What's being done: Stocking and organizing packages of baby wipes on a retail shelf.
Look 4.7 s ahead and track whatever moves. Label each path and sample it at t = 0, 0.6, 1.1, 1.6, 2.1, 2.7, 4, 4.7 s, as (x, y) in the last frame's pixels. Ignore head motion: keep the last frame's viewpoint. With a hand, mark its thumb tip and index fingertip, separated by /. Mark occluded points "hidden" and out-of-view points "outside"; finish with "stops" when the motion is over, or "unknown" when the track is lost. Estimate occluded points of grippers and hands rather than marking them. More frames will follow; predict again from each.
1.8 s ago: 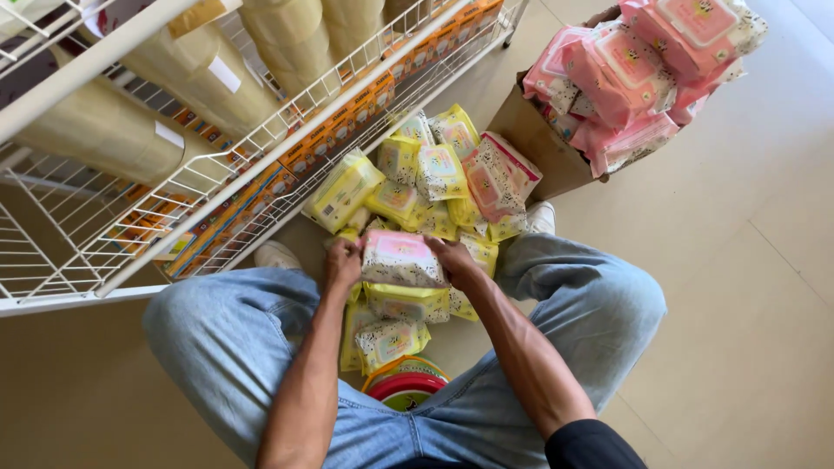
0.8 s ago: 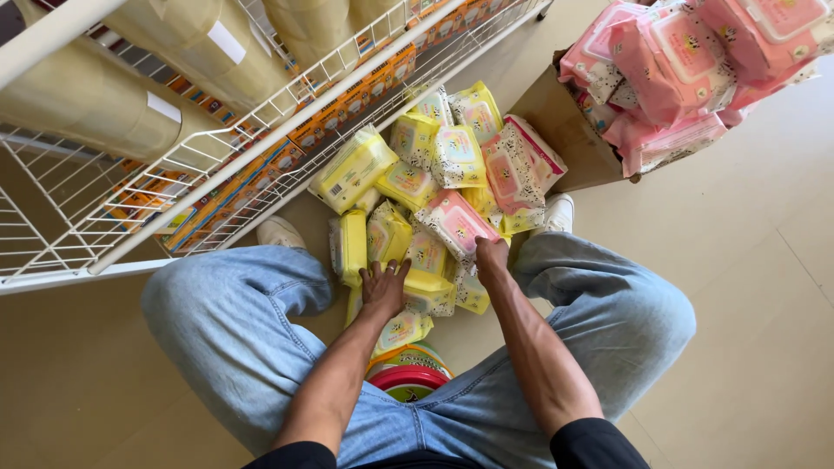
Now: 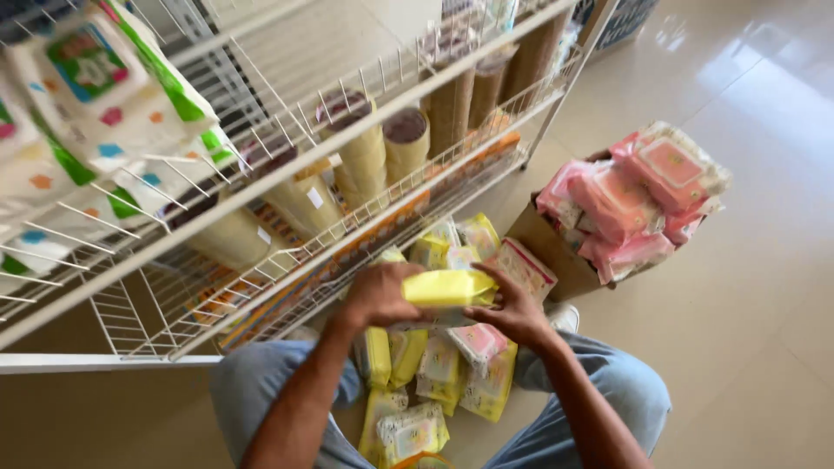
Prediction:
yellow baby wipes packs: (447, 293) outside (398, 6) (384, 41) (385, 51) (340, 89) (327, 83) (330, 84)
left hand: (428, 318)/(424, 274) outside outside (344, 17)/(313, 11) (350, 31)/(317, 30) (324, 76)/(309, 65) (294, 95)/(291, 30) (290, 116)/(280, 51)
right hand: (467, 312)/(472, 267) (484, 14)/(485, 3) (422, 5)/(449, 41) (401, 53)/(435, 40) (399, 77)/(418, 32) (350, 88)/(357, 67) (365, 65)/(365, 30) (356, 93)/(371, 47)

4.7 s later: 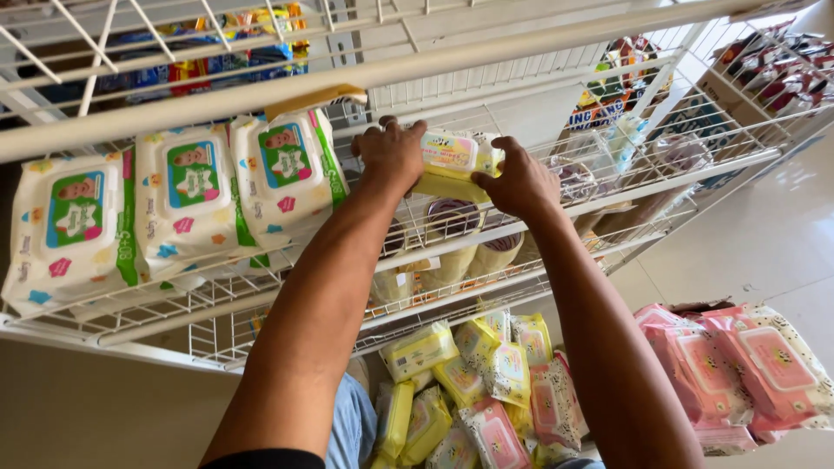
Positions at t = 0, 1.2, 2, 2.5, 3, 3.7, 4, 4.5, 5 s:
yellow baby wipes packs: (452, 163) (453, 165) (454, 164) (442, 175) (421, 183) (404, 199) (393, 201) stops
left hand: (408, 178)/(419, 123) (406, 198)/(414, 132) (400, 200)/(408, 131) (454, 211)/(402, 159) (423, 182)/(396, 160) (392, 197)/(383, 170) (407, 152)/(398, 134) (429, 338)/(438, 334) (412, 416)/(404, 420)
right hand: (473, 179)/(499, 143) (473, 179)/(494, 147) (471, 177)/(493, 144) (486, 164)/(497, 141) (447, 172)/(468, 150) (418, 171)/(425, 155) (431, 143)/(438, 145) (538, 336)/(545, 319) (451, 439)/(454, 442)

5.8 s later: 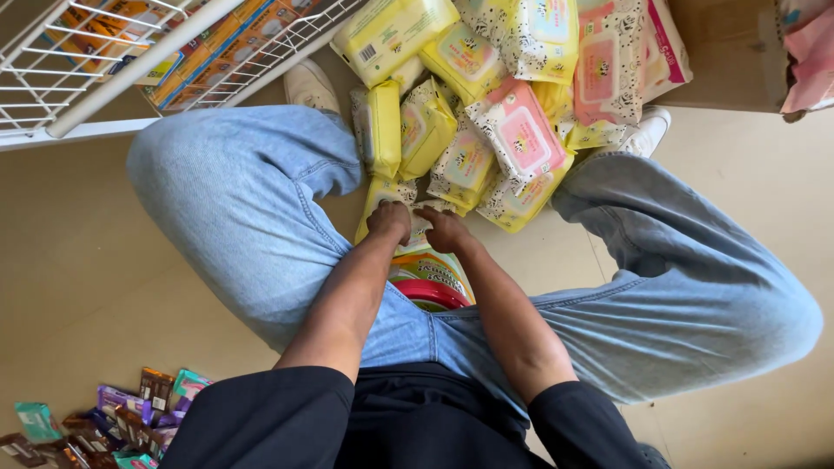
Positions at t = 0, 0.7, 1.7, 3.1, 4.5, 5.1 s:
yellow baby wipes pack: (420, 227) (407, 224) (643, 277) (579, 228) hidden hidden
left hand: (404, 242)/(395, 215) (396, 204)/(400, 192) (420, 117)/(446, 64) (376, 39)/(388, 52) unknown
right hand: (429, 232)/(416, 208) (410, 233)/(421, 189) (613, 123)/(587, 97) (702, 123)/(676, 126) unknown

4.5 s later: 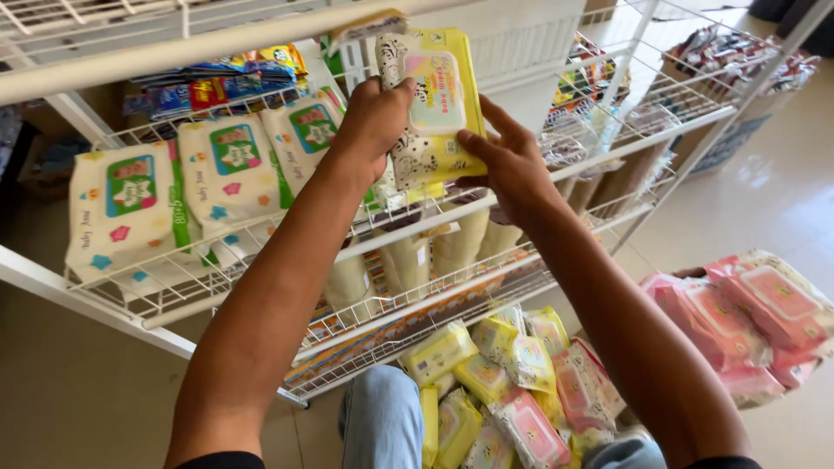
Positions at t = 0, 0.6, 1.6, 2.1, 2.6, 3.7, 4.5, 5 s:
yellow baby wipes pack: (431, 107) (414, 121) (429, 146) stops
left hand: (411, 81)/(418, 84) (404, 101)/(380, 85) (441, 142)/(428, 113) (487, 366)/(486, 348) (480, 389)/(476, 365) (483, 409)/(480, 379) (475, 406)/(470, 377) (505, 392)/(494, 365)
right hand: (461, 134)/(471, 94) (447, 111)/(435, 103) (534, 283)/(541, 259) unknown

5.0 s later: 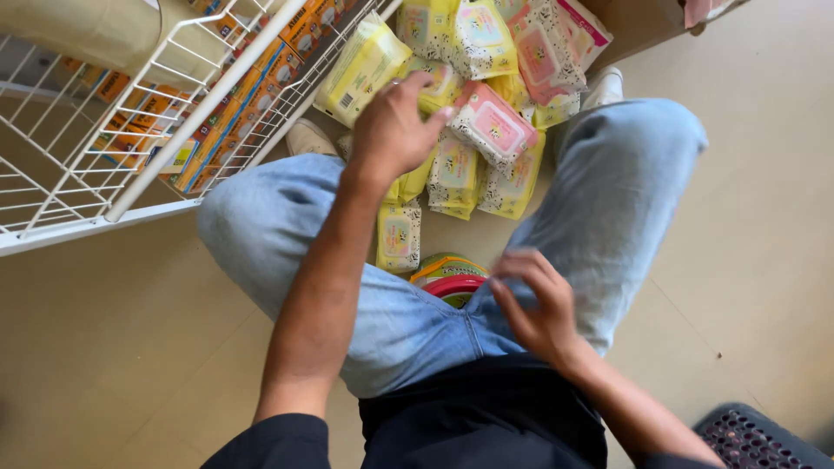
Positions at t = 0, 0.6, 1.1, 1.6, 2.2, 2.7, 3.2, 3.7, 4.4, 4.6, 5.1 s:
yellow baby wipes pack: (414, 176) (414, 176) (406, 152) (422, 108) (337, 97) (294, 96) hidden hidden hidden hidden outside
left hand: (450, 111)/(430, 75) (391, 151)/(378, 146) (415, 157)/(415, 150) (421, 119)/(419, 118) (299, 155)/(274, 77) (259, 150)/(232, 33) (87, 27)/outside unknown
right hand: (496, 277)/(499, 265) (437, 178)/(437, 176) (426, 177)/(426, 152) (428, 146)/(423, 141) (433, 86)/(411, 50) (414, 147)/(424, 44) (346, 252)/(310, 120) outside unknown

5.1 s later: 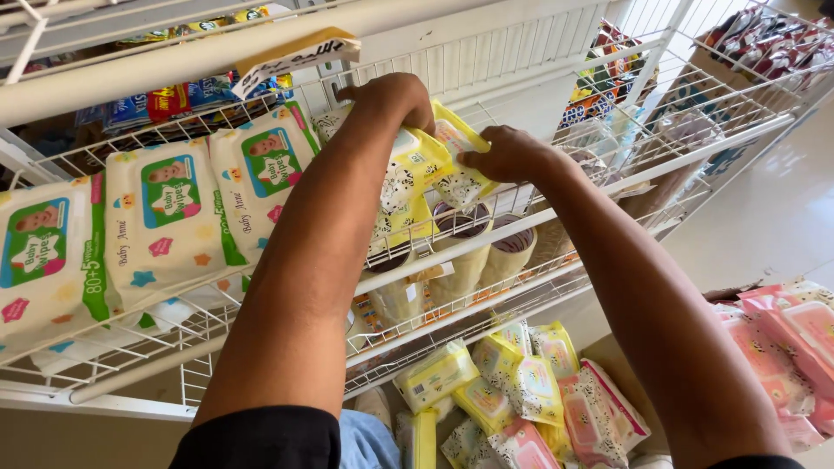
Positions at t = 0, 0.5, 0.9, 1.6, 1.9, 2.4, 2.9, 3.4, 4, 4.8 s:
yellow baby wipes pack: (418, 440) (418, 440) (418, 440) (418, 440) (418, 440) (418, 440) (418, 440) (418, 440) (409, 465) (458, 453)
left hand: (444, 137)/(411, 110) (445, 160)/(411, 147) (436, 152)/(401, 135) (450, 114)/(420, 95) (483, 284)/(480, 259) (463, 406)/(462, 410) (444, 453)/(440, 460) outside outside (445, 433)/(444, 424)
right hand: (462, 162)/(488, 153) (463, 162)/(469, 135) (469, 156)/(463, 131) (474, 146)/(486, 131) (530, 317)/(542, 284) (536, 439)/(543, 431) outside outside outside outside/(458, 467)

